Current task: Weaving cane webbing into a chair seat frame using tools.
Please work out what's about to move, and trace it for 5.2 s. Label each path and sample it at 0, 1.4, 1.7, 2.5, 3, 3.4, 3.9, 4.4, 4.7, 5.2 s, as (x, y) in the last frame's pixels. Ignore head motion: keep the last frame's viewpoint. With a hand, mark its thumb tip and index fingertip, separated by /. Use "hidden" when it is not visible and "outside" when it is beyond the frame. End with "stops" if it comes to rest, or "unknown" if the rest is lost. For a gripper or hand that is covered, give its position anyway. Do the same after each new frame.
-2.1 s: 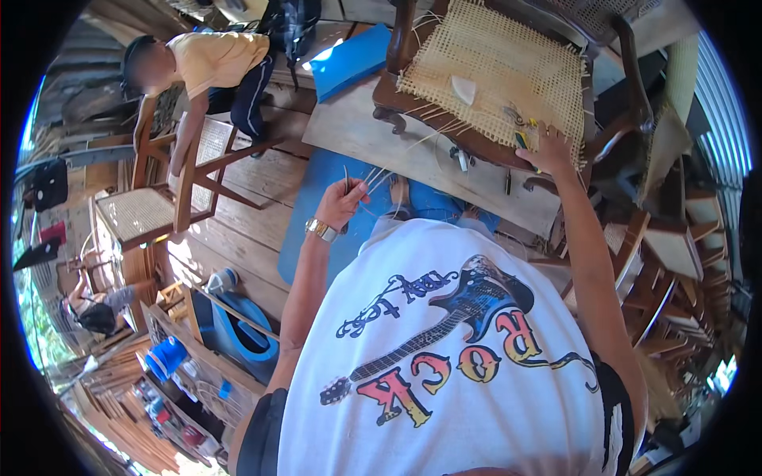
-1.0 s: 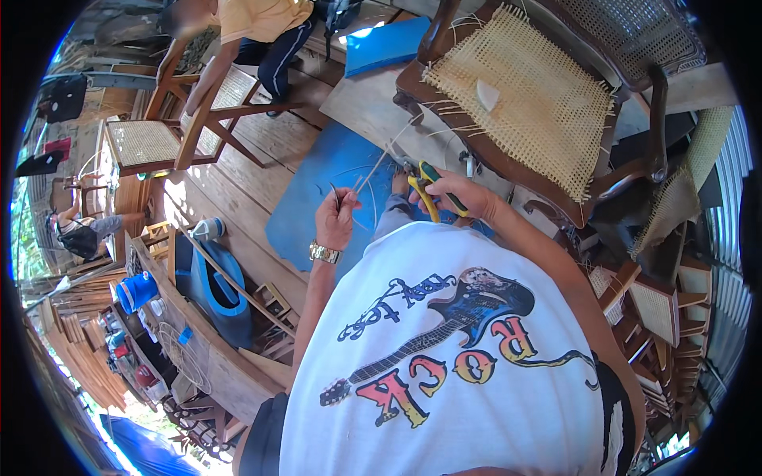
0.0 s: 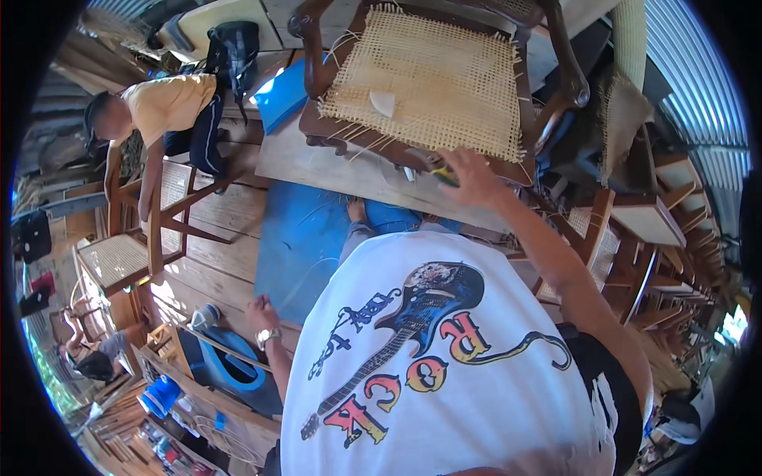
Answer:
yellow and green pruning shears: (438, 168) (449, 144) stops
long thin cane strand: (300, 280) hidden hidden (299, 264) (366, 220) hidden hidden hidden hidden hidden
small slim metal tool: hidden hidden hidden hidden (348, 228) (358, 204) (104, 283) (290, 237) (323, 229) (339, 208)
left hand: (263, 293)/(260, 292) (322, 112)/(320, 114) (403, 183)/(402, 184) (275, 282)/(274, 288) (360, 228)/(360, 227) (369, 197)/(376, 201) (138, 341)/(169, 363) (371, 207)/(380, 193) (324, 255)/(351, 239) (336, 214)/(341, 215)
right hand: (441, 189)/(441, 152) (680, 383)/(681, 389) (647, 267)/(639, 270) (461, 187)/(464, 173) (375, 226)/(371, 217) (476, 226)/(480, 223) (496, 340)/(497, 342) (483, 291)/(484, 292) (500, 259)/(501, 260) (409, 205)/(406, 202)

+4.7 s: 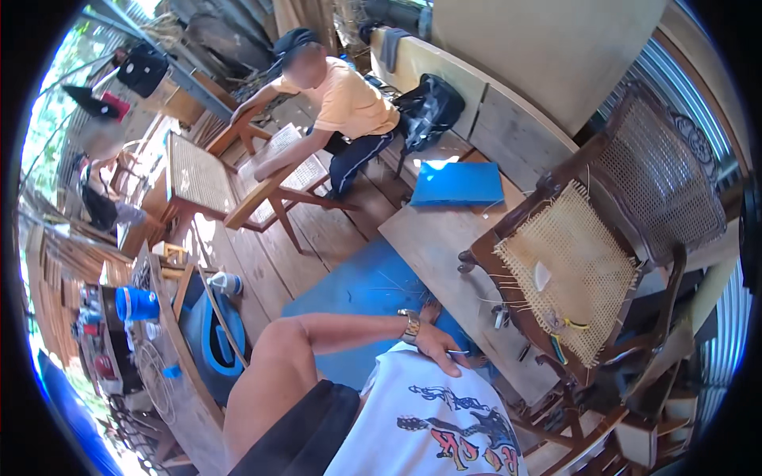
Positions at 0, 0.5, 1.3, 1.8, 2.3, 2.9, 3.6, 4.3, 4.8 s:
long thin cane strand: hidden hidden (520, 347) hidden hidden hidden hidden (513, 415) hidden
small slim metal tool: (458, 352) (480, 345) (511, 332) (500, 325) (509, 337) (481, 331) (479, 311) (431, 341) (434, 347)
left hand: (455, 376)/(467, 368) (468, 343)/(466, 343) (519, 349)/(516, 346) (505, 340)/(501, 337) (505, 355)/(502, 349) (490, 341)/(485, 338) (484, 324)/(478, 319) (429, 356)/(424, 348) (432, 363)/(423, 361)
right hand: (527, 426)/(526, 427) (514, 365)/(512, 360) (520, 358)/(521, 356) (542, 428)/(546, 426) (561, 427)/(563, 424) (518, 371)/(516, 372) (540, 398)/(548, 392) (485, 423)/(486, 423) (483, 399)/(481, 399)

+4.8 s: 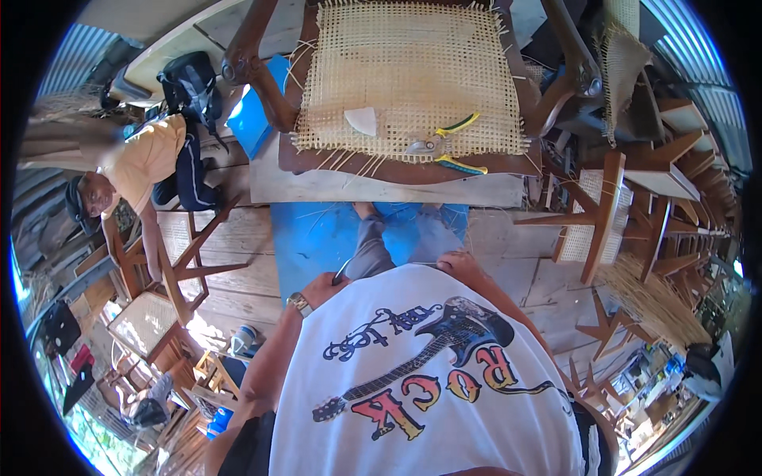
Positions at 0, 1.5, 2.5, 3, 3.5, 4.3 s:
long thin cane strand: hidden (497, 180) (544, 135) (549, 164) (542, 175) (552, 149)
small slim metal tool: (343, 270) (299, 261) hidden hidden hidden (255, 276)
left hand: (352, 286)/(348, 287) (313, 256)/(320, 260) (317, 273)/(326, 278) (322, 277)/(331, 281) (328, 286)/(337, 289) (265, 264)/(279, 281)
right hand: (441, 263)/(441, 263) (514, 199)/(512, 197) (542, 157)/(541, 157) (577, 97)/(571, 96) (568, 75)/(553, 69) (571, 56)/(555, 51)

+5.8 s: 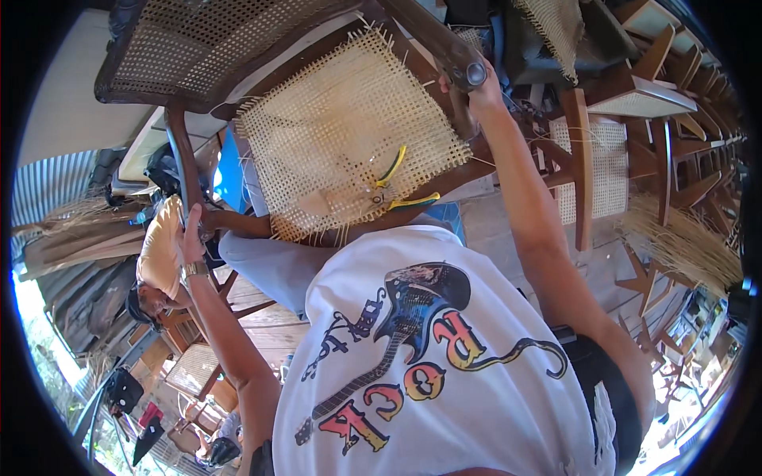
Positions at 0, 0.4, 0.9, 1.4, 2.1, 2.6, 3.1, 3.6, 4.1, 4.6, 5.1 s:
yellow and green pruning shears: (393, 190) (393, 190) (393, 190) (393, 190) (398, 176) (360, 112) (372, 55) stops
long thin cane strand: hidden hidden (483, 153) (521, 181) (488, 177) (466, 190) (480, 209) (422, 186) (434, 209) (411, 214) (417, 211)
small slim metal tool: hidden hidden (183, 217) (231, 206) (401, 161) (327, 109) (359, 137) (398, 173) (290, 165) (344, 185) (287, 192)
left hand: (195, 204)/(196, 217) (197, 204)/(198, 212) (198, 204)/(199, 210) (249, 193)/(247, 197) (394, 167)/(382, 161) (338, 105)/(334, 120) (347, 50)/(347, 69) (415, 183)/(414, 183) (307, 160)/(305, 162) (359, 193)/(354, 195) (312, 194)/(308, 198)
right hand: (461, 56)/(447, 52) (460, 49)/(444, 46) (475, 53)/(459, 48) (543, 177)/(542, 175) (500, 193)/(498, 187) (475, 202)/(474, 199) (487, 218)/(486, 215) (429, 193)/(424, 185) (500, 238)/(500, 237) (457, 212)/(461, 194) (489, 225)/(494, 222)

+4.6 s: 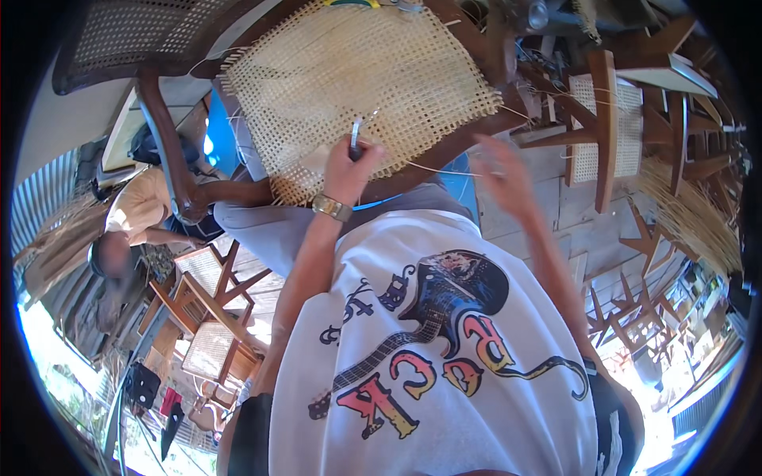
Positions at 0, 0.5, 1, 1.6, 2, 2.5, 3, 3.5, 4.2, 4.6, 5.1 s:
long thin cane strand: (435, 169) (440, 166) (466, 157) (504, 110) (503, 107) (499, 105) stops
small slim metal tool: (355, 139) (287, 152) (433, 137) (471, 101) (473, 100) (476, 99) (475, 99) (475, 100) (475, 101) (472, 107) (478, 109)
left hand: (373, 147)/(366, 150) (316, 152)/(312, 157) (451, 149)/(441, 149) (464, 104)/(452, 104) (475, 102)/(469, 95) (469, 94)/(460, 94) (474, 97)/(462, 94) (473, 97)/(459, 96) (472, 98)/(459, 96) (460, 105)/(453, 105) (474, 107)/(463, 108)
right hand: (484, 167)/(488, 147) (516, 181)/(520, 178) (476, 164)/(475, 159) (517, 114)/(520, 113) (511, 111)/(512, 109) (507, 108)/(509, 106) stops

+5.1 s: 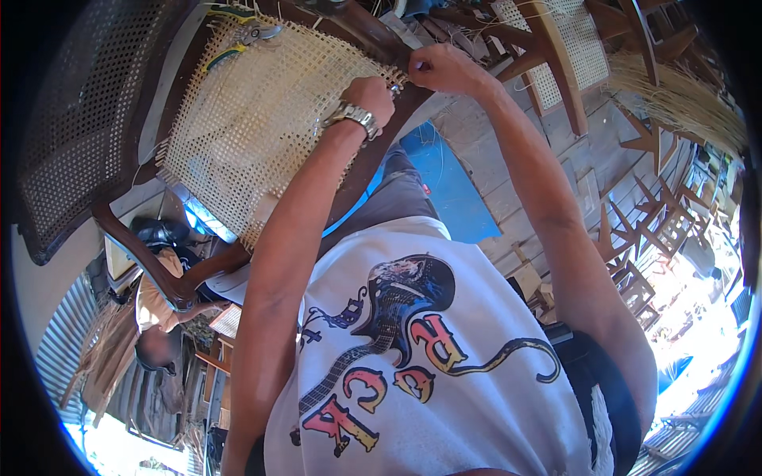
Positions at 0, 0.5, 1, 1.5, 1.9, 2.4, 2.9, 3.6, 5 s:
left hand: (386, 90)/(378, 96) (388, 92)/(376, 95) (388, 95)/(375, 97) (372, 95)/(362, 99) (378, 94)/(368, 96) (386, 90)/(375, 96) (388, 90)/(374, 95) (389, 118)/(384, 112) (380, 106)/(376, 104)
right hand: (417, 73)/(416, 71) (413, 77)/(414, 71) (422, 77)/(422, 71) (419, 76)/(420, 71) (421, 67)/(415, 65) (421, 68)/(420, 67) (435, 68)/(436, 64) (426, 79)/(425, 74) (417, 79)/(418, 75)

